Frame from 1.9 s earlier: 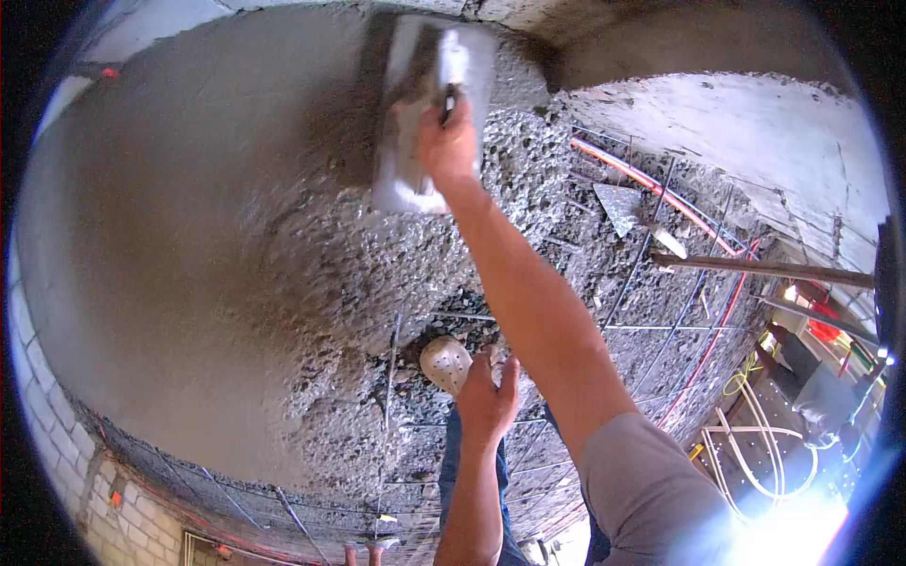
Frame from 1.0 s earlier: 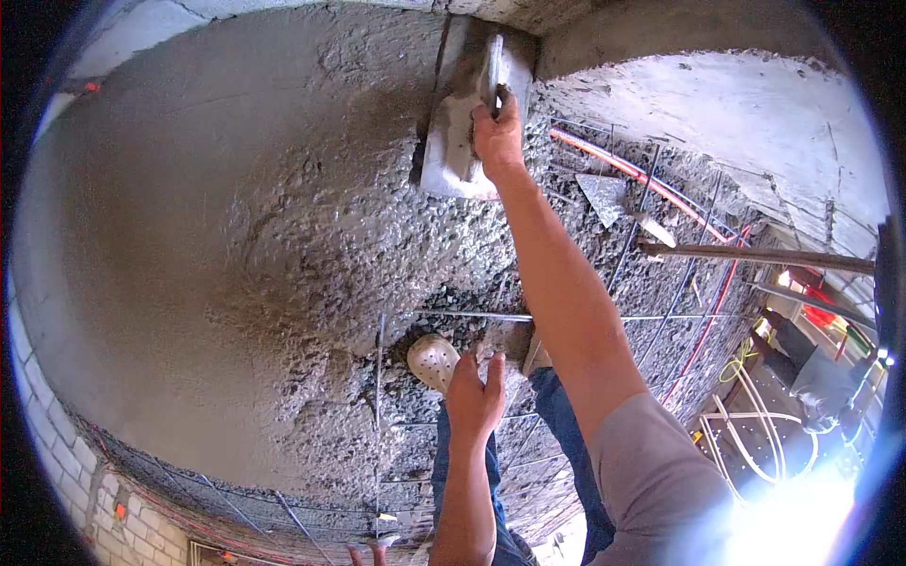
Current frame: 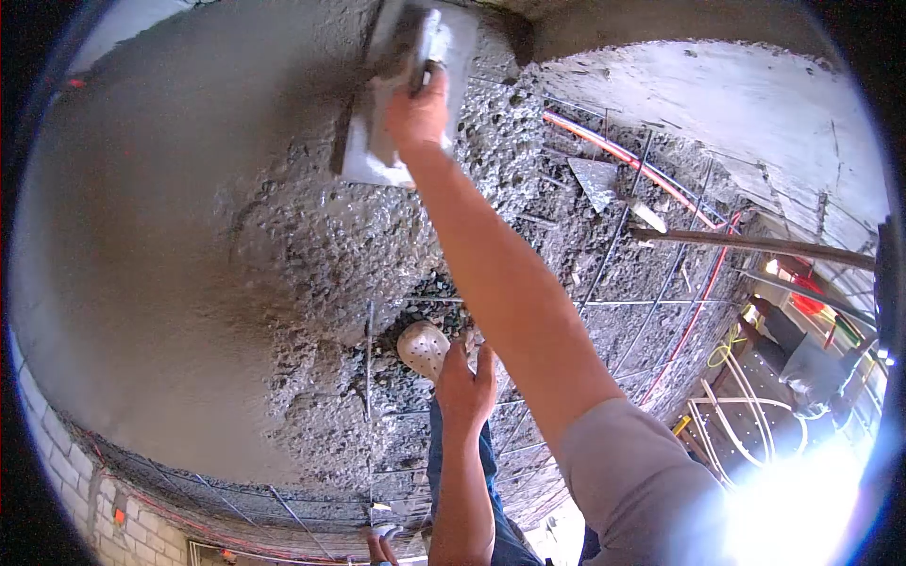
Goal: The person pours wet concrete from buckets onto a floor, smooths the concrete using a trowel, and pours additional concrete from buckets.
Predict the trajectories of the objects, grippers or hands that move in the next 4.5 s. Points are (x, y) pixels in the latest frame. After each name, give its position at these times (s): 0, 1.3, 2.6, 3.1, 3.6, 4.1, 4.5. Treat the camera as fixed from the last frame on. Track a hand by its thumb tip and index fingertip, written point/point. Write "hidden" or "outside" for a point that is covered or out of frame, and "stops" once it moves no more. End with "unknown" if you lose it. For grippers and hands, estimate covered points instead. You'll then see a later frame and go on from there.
rectangular metal finishing trowel: (411, 92) (391, 84) (331, 158) (360, 98) (336, 103) (444, 111) (331, 117)
right hand: (399, 84)/(427, 66) (390, 72)/(404, 57) (336, 164)/(322, 139) (367, 99)/(371, 76) (313, 96)/(337, 76) (450, 103)/(480, 96) (319, 115)/(341, 91)

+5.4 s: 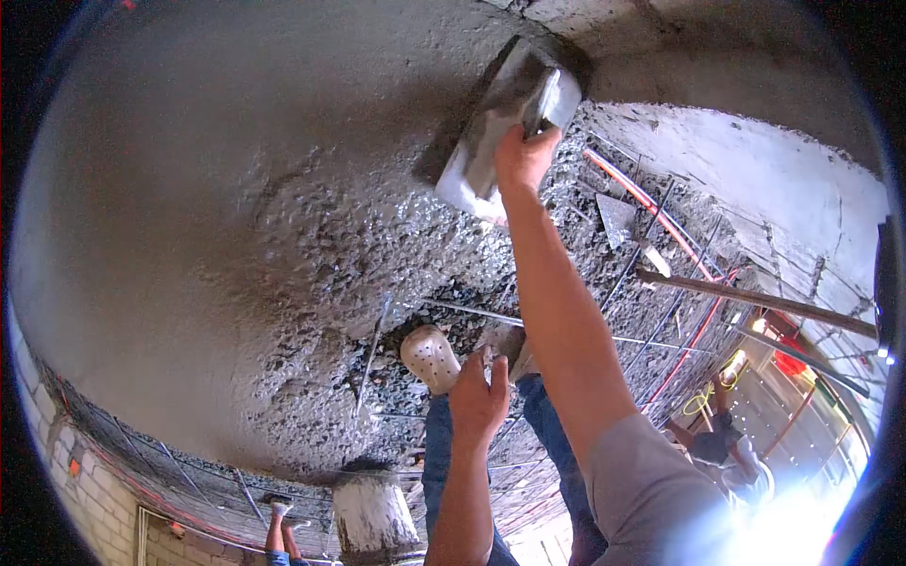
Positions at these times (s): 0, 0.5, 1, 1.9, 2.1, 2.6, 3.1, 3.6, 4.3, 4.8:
rectangular metal finishing trowel: (510, 130) (447, 97) (384, 83) (355, 243) (387, 177) (387, 110) (503, 125) (361, 75) (385, 80) (473, 101)
right hand: (516, 123)/(546, 124) (442, 77)/(475, 75) (385, 85)/(395, 61) (352, 259)/(329, 232) (389, 184)/(378, 153) (366, 102)/(387, 80) (514, 116)/(532, 115) (349, 57)/(384, 50) (364, 68)/(406, 53) (471, 97)/(499, 88)

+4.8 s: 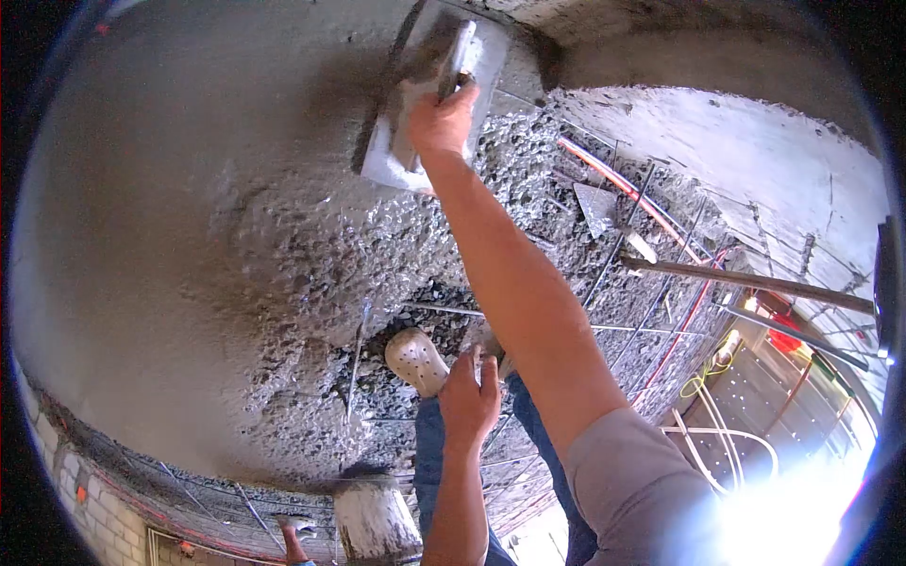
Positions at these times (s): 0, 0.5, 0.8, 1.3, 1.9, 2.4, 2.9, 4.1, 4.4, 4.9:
rectangular metal finishing trowel: (436, 98) (479, 108) (417, 90) (328, 107) (319, 287) (512, 203) (485, 326) (470, 339) (468, 341) (454, 332)
left hand: (488, 359)/(476, 348) (489, 363)/(474, 353) (486, 365)/(472, 352) (480, 367)/(466, 355) (489, 376)/(478, 365) (510, 367)/(501, 353) (491, 358)/(488, 340) (495, 372)/(486, 359) (484, 372)/(476, 361) (454, 370)/(452, 358)
right hand: (433, 94)/(462, 83) (483, 109)/(500, 97) (411, 87)/(435, 72) (309, 102)/(331, 76) (328, 306)/(314, 275) (541, 249)/(536, 221) (551, 370)/(535, 358) (555, 211)/(556, 175) (561, 246)/(563, 214) (527, 403)/(520, 382)

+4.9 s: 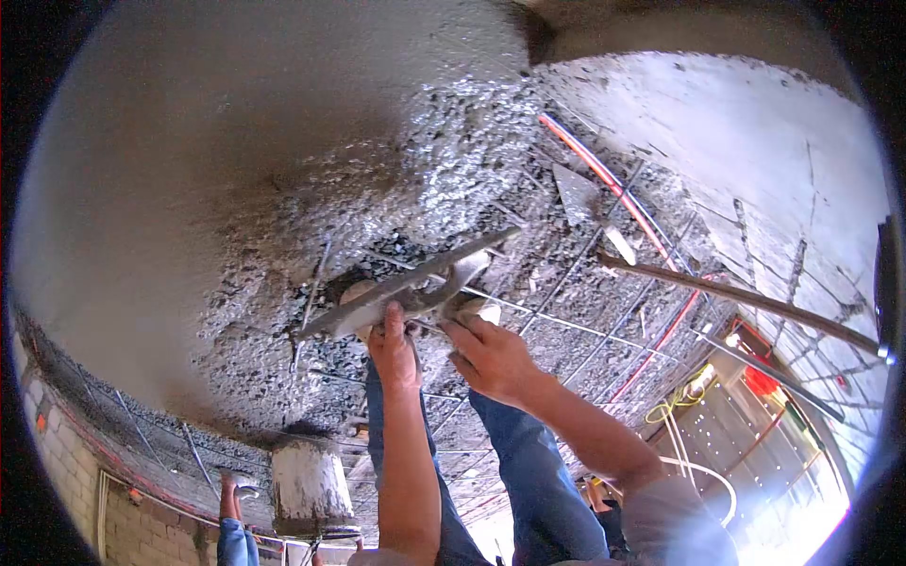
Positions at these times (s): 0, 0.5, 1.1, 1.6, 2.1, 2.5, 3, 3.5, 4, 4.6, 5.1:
rectangular metal finishing trowel: (408, 284) (468, 303) (582, 290) (555, 298) stops
white concrete-stained bucket: (311, 485) (311, 485) (311, 485) (311, 485) (311, 485) (311, 485) (321, 487) (317, 498) (354, 528) (360, 428) (343, 380)
left hand: (391, 306)/(394, 298) (482, 323)/(472, 317) (540, 387)/(523, 369) outside/(542, 532) (447, 565)/(436, 549) (386, 556)/(390, 548) (360, 529)/(355, 518) (352, 535)/(347, 522) outside/(372, 565) (347, 510)/(354, 490) (345, 482)/(357, 468)
right hand: (460, 355)/(455, 327) (518, 336)/(517, 317) (590, 318)/(592, 307) (604, 308)/(606, 290) (543, 293)/(540, 270) (397, 458)/(392, 444) outside outside outside (362, 559)/(384, 546) (306, 474)/(280, 452)

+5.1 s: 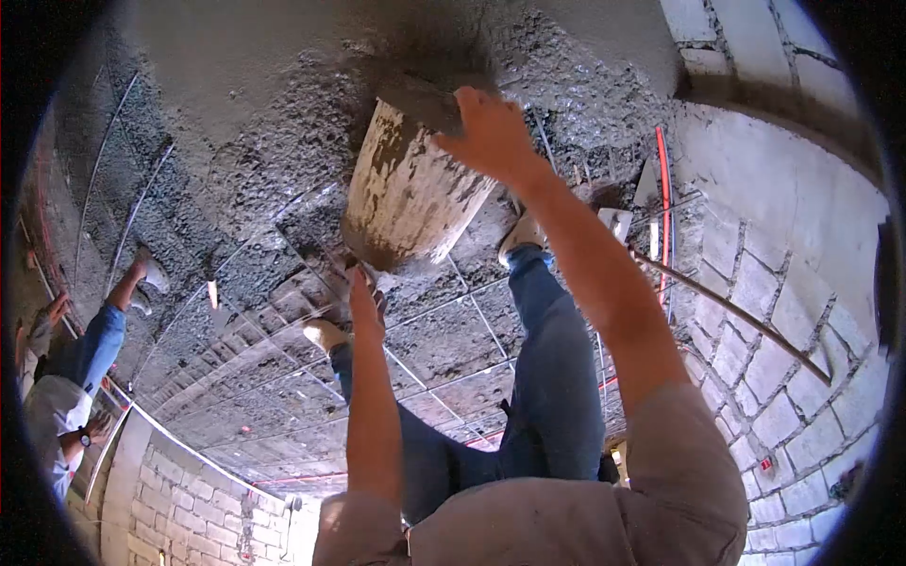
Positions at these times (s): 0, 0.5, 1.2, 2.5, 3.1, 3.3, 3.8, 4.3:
white concrete-stained bucket: (420, 177) (420, 177) (424, 134) (477, 95) (430, 111) (413, 114) (305, 166) (208, 319)
left hand: (350, 265)/(361, 270) (372, 250)/(370, 256) (347, 222)/(357, 215) (330, 169)/(314, 154) (209, 357)/(203, 306) (211, 394)/(209, 340) (202, 446)/(197, 396) (220, 437)/(217, 413)
right hand: (441, 141)/(460, 96) (451, 127)/(470, 87) (482, 30)/(511, 10) (584, 85)/(587, 95) (520, 88)/(533, 90) (502, 92)/(521, 89) (377, 106)/(410, 80) (103, 399)/(106, 368)

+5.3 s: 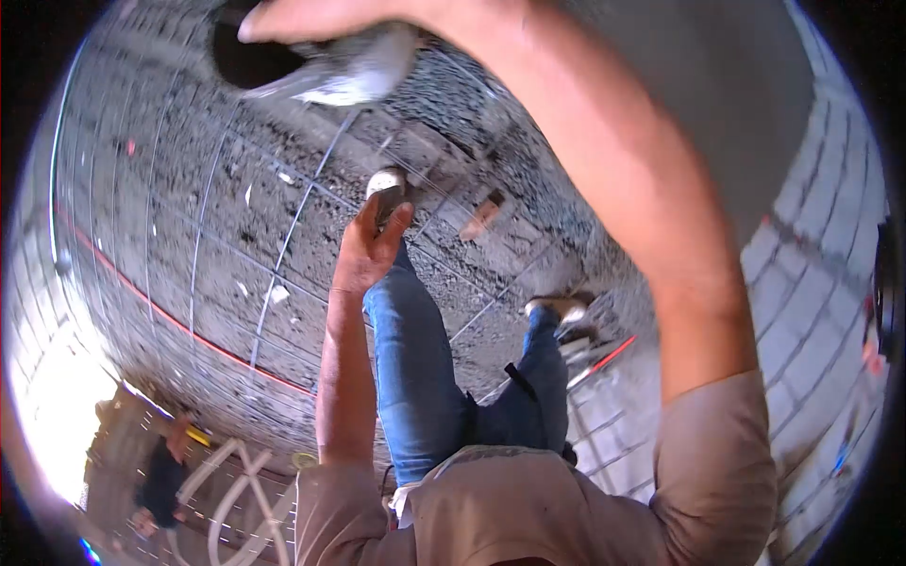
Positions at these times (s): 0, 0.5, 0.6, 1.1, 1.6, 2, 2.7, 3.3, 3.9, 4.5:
rectangular metal finishing trowel: (578, 344) (578, 344) (578, 344) (578, 344) (578, 344) (561, 355) (631, 321) (602, 254) (625, 216) (626, 231)
white concrete-stained bucket: (200, 162) (165, 178) stops

